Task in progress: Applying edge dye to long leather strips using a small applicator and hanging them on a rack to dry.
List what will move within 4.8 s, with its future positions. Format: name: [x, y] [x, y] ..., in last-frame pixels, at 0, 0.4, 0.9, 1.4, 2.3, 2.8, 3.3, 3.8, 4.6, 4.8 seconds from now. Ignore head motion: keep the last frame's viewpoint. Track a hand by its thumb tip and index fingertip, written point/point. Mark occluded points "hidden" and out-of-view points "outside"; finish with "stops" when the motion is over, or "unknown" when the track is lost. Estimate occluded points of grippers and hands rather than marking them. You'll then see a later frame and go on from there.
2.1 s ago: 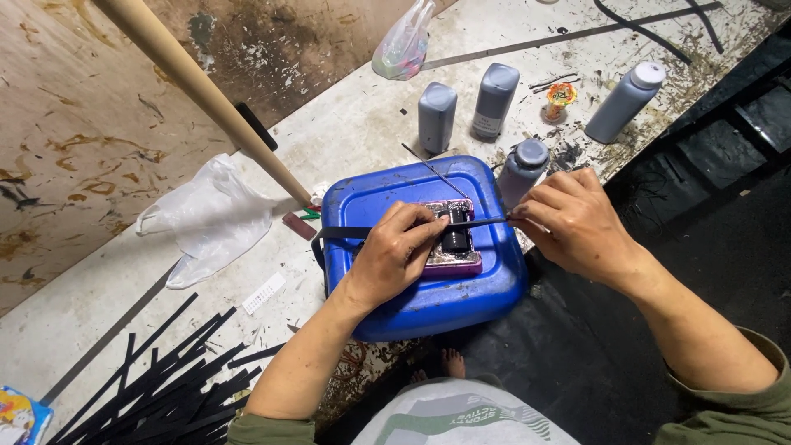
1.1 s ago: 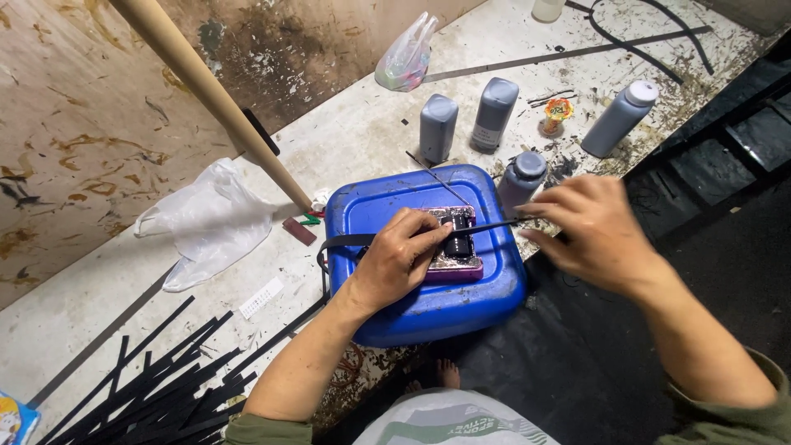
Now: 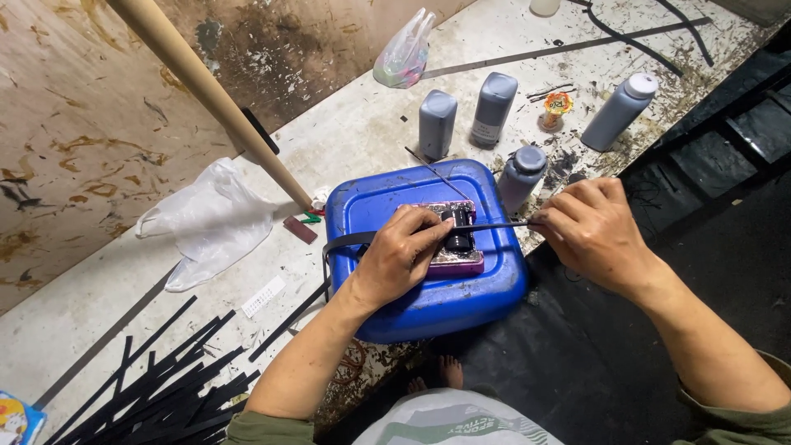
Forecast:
long black leather strip: [476, 227] [477, 228] [484, 231] [491, 234] [501, 229] [509, 246] [500, 236] [479, 226] [491, 229] [490, 229]
left hand: [438, 236]/[453, 230] [439, 236]/[454, 220] [441, 237]/[454, 222] [440, 237]/[452, 222] [423, 234]/[431, 219] [414, 270]/[431, 265] [408, 236]/[417, 225] [390, 217]/[396, 210] [422, 225]/[428, 216] [431, 226]/[436, 219]
right hand: [538, 220]/[540, 218] [559, 221]/[572, 224] [610, 231]/[617, 232] [650, 248]/[657, 251] [670, 241]/[675, 242] [681, 230]/[685, 237] [647, 241]/[655, 243] [614, 248]/[620, 246] [621, 258]/[626, 256] [623, 263]/[627, 260]

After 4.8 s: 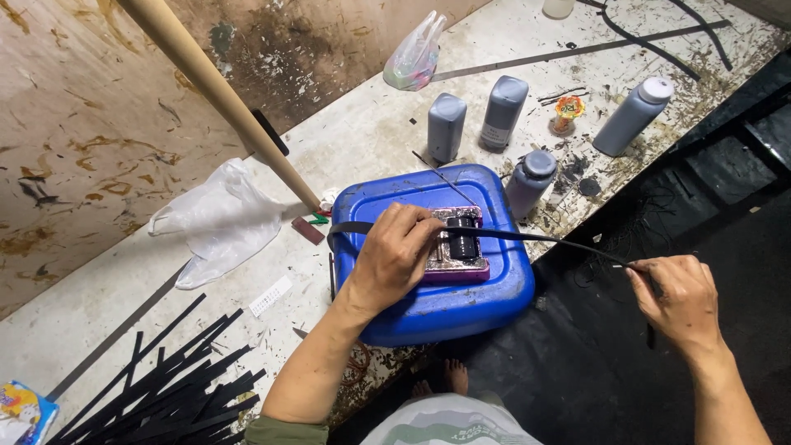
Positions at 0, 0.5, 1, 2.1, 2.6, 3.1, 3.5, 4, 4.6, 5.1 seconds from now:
long black leather strip: [494, 234] [495, 228] [467, 229] [481, 227] [504, 227] [539, 232] [566, 241] [515, 240] [467, 228] [507, 229]
right hand: [631, 270]/[635, 268] [629, 281]/[636, 274] [491, 230]/[493, 221] [504, 223]/[509, 223] [541, 224]/[543, 223] [588, 233]/[594, 233] [624, 249]/[627, 245] [550, 249]/[559, 234] [481, 223]/[488, 223] [543, 228]/[542, 228]

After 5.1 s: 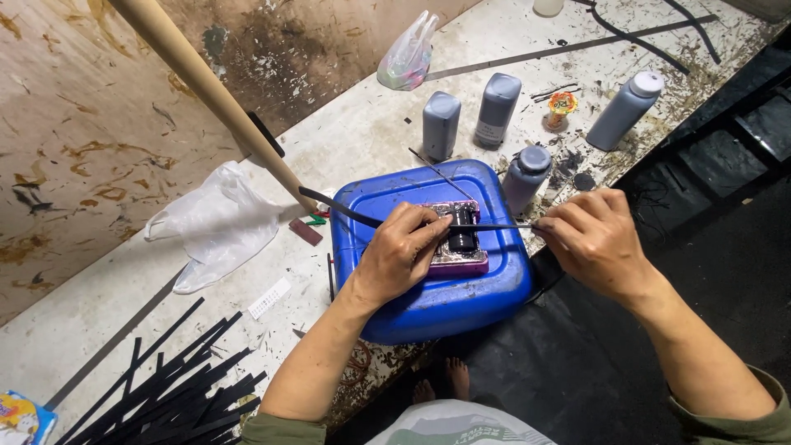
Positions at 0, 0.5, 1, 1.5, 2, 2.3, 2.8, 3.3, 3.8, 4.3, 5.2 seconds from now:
long black leather strip: [507, 226] [547, 233] [561, 236] [461, 233] [493, 229] [515, 228] [543, 227] [569, 225] [588, 207] [587, 182] [611, 179]
left hand: [441, 232]/[452, 225] [443, 234]/[453, 218] [443, 234]/[454, 221] [441, 234]/[453, 228] [438, 235]/[450, 228] [439, 235]/[451, 223] [447, 232]/[457, 220] [458, 223]/[449, 236] [452, 221]/[450, 230] [473, 220]/[462, 228] [489, 216]/[476, 223]
right hand: [542, 224]/[541, 224] [583, 235]/[594, 236] [592, 260]/[603, 249] [472, 225]/[475, 224] [523, 225]/[524, 227] [549, 223]/[549, 227] [585, 217]/[584, 228] [615, 210]/[613, 225] [645, 184]/[641, 203] [659, 143]/[655, 179] [695, 175]/[677, 181]

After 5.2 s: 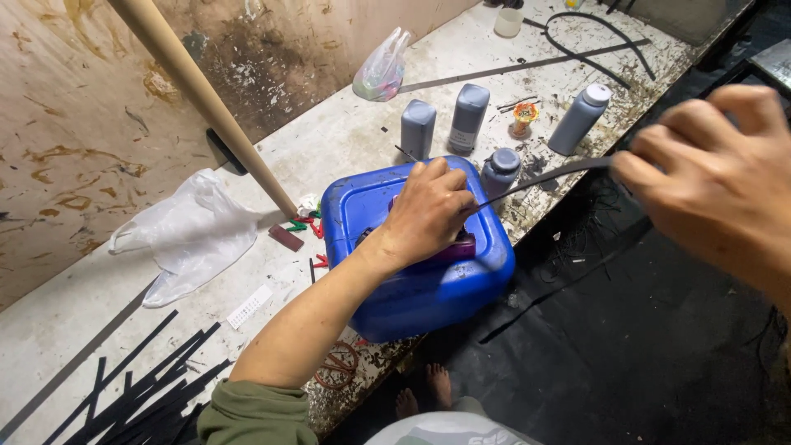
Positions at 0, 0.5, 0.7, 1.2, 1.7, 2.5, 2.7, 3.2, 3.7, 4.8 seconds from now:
long black leather strip: [581, 164] [574, 268] [551, 329] [482, 441] outside outside outside outside outside outside
left hand: [475, 206]/[463, 213] [564, 328]/[547, 308] [558, 347]/[555, 356] outside outside outside outside outside outside outside
right hand: [649, 156]/[636, 161] [616, 282]/[619, 286] [597, 354]/[588, 345] outside outside outside outside outside outside outside

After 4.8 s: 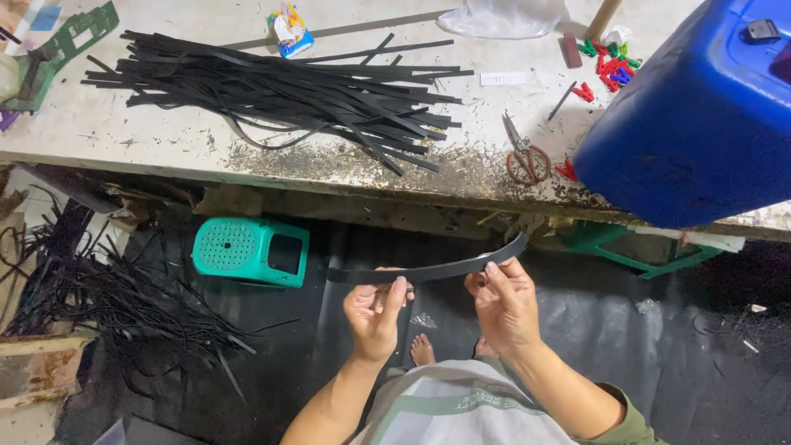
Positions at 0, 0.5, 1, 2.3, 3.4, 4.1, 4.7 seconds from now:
long black leather strip: [455, 268] [453, 271] [448, 276] [443, 284] [647, 306] outside outside
left hand: [406, 286]/[407, 284] [390, 293]/[390, 294] [384, 297]/[390, 303] [416, 304]/[415, 301] [626, 322]/[629, 320] outside outside
right hand: [488, 263]/[489, 261] [490, 267]/[492, 267] [484, 273]/[485, 276] [469, 275]/[471, 268] [648, 313]/[638, 317] outside outside

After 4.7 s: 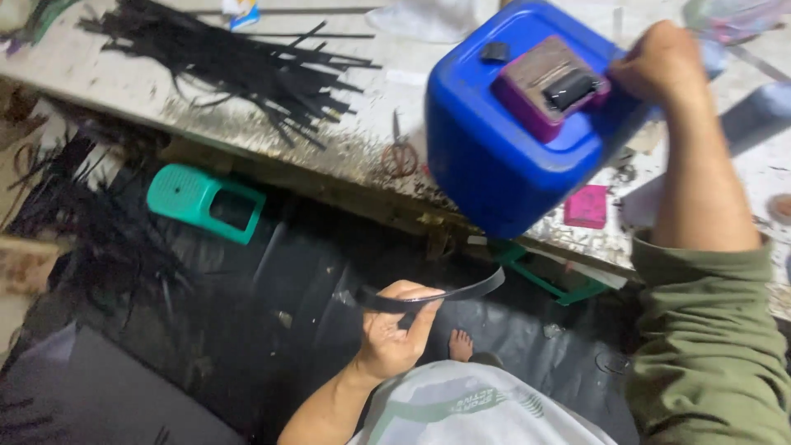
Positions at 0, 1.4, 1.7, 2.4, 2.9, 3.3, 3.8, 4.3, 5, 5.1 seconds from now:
long black leather strip: [442, 297] [372, 297] [373, 296] [373, 298] [374, 300] [373, 296] stops
thin applicator stick: hidden [408, 313] [412, 310] [411, 313] [391, 323] [415, 307] [394, 317] [397, 314] [398, 315] [405, 316]
left hand: [438, 301]/[436, 294] [377, 297]/[378, 287] [378, 295]/[379, 286] stops
right hand: [616, 68]/[629, 72] [424, 346]/[437, 348] [427, 342]/[443, 345] [425, 344]/[442, 348] [405, 350]/[427, 358] [425, 337]/[440, 340] [408, 344]/[429, 352] [414, 339]/[434, 347] stops

